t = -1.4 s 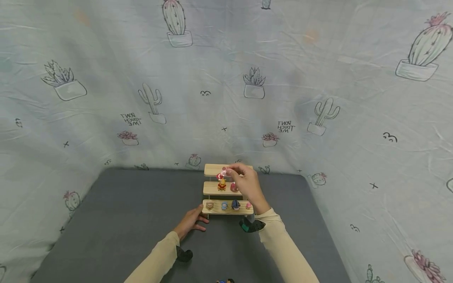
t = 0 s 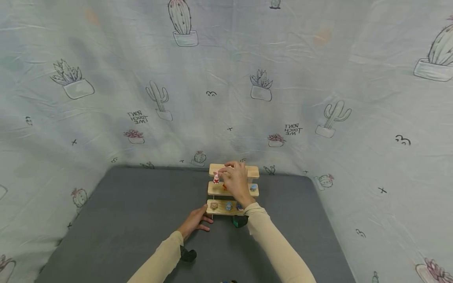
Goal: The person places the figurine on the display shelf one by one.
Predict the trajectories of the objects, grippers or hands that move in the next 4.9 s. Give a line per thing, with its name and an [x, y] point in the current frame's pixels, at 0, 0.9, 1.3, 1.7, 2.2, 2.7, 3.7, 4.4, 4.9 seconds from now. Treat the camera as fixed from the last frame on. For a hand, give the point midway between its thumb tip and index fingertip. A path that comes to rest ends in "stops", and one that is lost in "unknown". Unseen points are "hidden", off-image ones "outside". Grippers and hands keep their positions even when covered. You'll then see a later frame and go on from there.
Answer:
right hand: [216, 174] [213, 179] [213, 181] [212, 180] [213, 181] [218, 179] [240, 183] [234, 208] [233, 218]

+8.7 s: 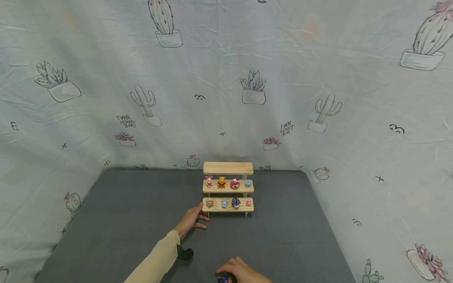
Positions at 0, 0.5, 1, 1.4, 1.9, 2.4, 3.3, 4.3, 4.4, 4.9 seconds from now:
black-haired figurine in blue top: [226, 280] [226, 278] [226, 274] [227, 263] [226, 259] [226, 258] [231, 252] [234, 226] [235, 224] [234, 206]
right hand: outside outside [224, 280] [223, 265] [224, 259] [225, 257] [228, 246] [232, 220] [232, 218] [233, 200]

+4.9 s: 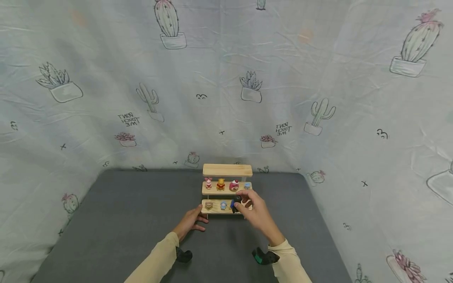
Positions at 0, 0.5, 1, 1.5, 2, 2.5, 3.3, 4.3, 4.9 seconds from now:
black-haired figurine in blue top: [236, 204] [237, 186] [237, 175] [240, 169] [239, 167] [242, 169] stops
right hand: [234, 200] [235, 182] [236, 171] [238, 165] [238, 163] [241, 167] [242, 166] [246, 181] [244, 208]

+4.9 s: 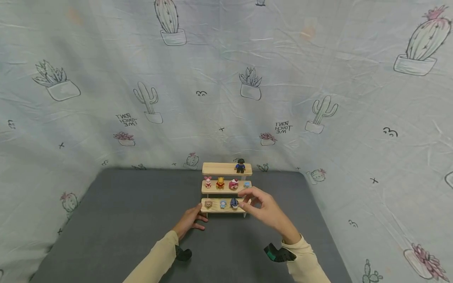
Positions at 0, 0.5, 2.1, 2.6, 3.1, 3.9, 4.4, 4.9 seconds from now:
brown and pink figurine: hidden hidden hidden hidden hidden [236, 263] [233, 257] [232, 247]
right hand: [236, 202] [236, 225] outside unknown

